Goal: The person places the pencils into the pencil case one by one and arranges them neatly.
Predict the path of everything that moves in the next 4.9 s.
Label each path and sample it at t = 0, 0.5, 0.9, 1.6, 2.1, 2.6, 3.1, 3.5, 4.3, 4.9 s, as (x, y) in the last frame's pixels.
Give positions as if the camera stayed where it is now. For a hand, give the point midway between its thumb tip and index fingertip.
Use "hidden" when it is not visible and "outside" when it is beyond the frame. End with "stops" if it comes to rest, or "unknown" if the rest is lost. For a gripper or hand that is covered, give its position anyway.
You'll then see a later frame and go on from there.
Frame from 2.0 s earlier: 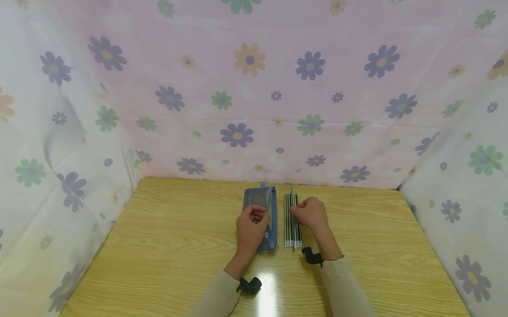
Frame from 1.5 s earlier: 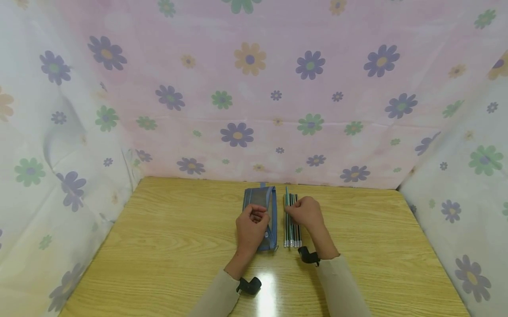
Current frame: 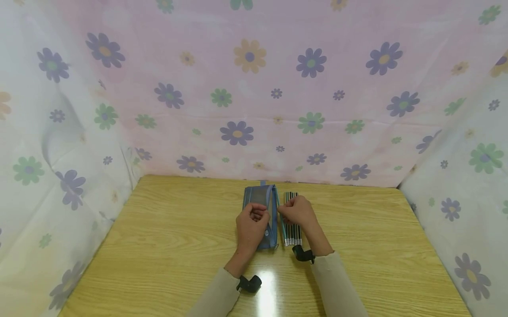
teal striped pencil: (280, 217) (279, 217) (278, 217) (276, 216) (274, 217) (271, 217) (269, 216) hidden hidden hidden
right hand: (276, 213) (275, 212) (273, 210) (270, 209) (268, 209) (267, 208) (264, 209) (264, 208) (275, 208) (285, 210)

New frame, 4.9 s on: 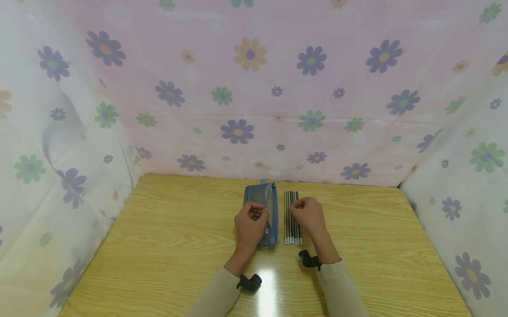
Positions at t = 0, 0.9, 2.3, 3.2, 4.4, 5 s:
black striped pencil: (299, 217) (299, 217) (300, 219) (301, 218) (293, 216) (287, 215)
right hand: (286, 208) (293, 212) (296, 219) (296, 219) (289, 216) (283, 215)

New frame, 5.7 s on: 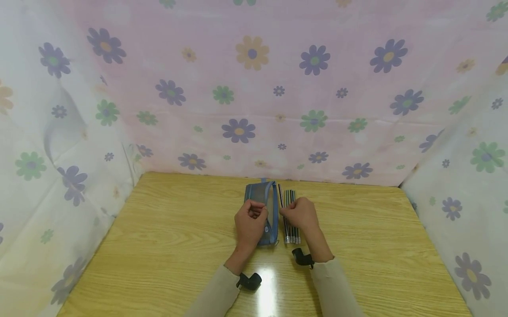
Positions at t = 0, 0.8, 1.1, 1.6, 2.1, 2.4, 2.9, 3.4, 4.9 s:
black striped pencil: (283, 214) (277, 212) (275, 211) (272, 212) hidden hidden hidden hidden hidden
right hand: (278, 214) (272, 210) (270, 209) (269, 209) (272, 208) (277, 208) (284, 209) (289, 210) (295, 213)

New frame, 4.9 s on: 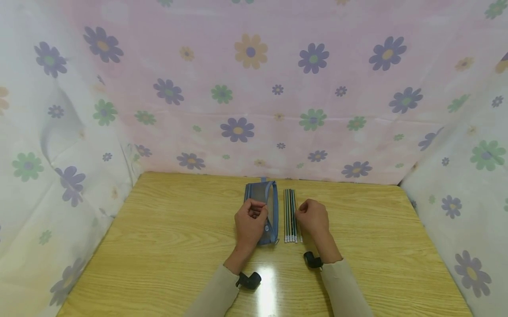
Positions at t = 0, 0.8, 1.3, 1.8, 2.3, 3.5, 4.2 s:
right hand: (294, 212) (302, 219) (301, 219) (301, 220) (302, 217) (295, 216) (289, 215)

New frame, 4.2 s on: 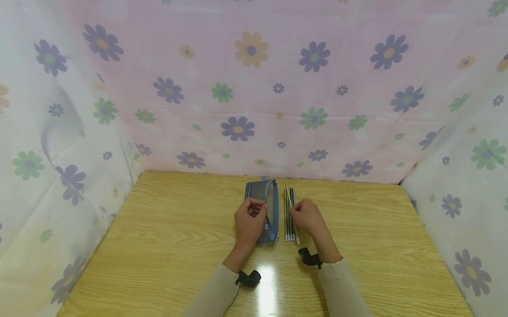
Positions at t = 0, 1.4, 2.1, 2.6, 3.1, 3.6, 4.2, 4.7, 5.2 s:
yellow striped pencil: (292, 213) (279, 211) (274, 210) (271, 210) (268, 211) hidden hidden hidden hidden
right hand: (289, 214) (273, 208) (269, 204) (266, 206) (265, 204) (269, 203) (280, 203) (286, 206) (291, 207)

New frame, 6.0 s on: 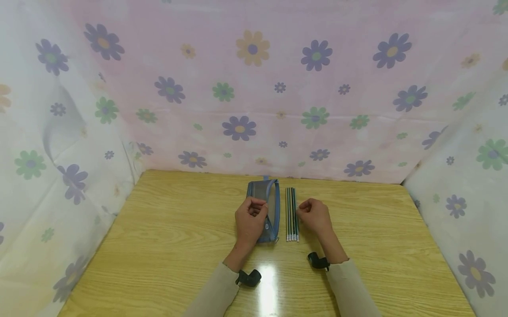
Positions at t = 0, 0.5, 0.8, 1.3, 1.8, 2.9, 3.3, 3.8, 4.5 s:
right hand: (294, 211) (294, 212) (294, 213) (296, 218) (298, 220) (299, 218) (299, 217) stops

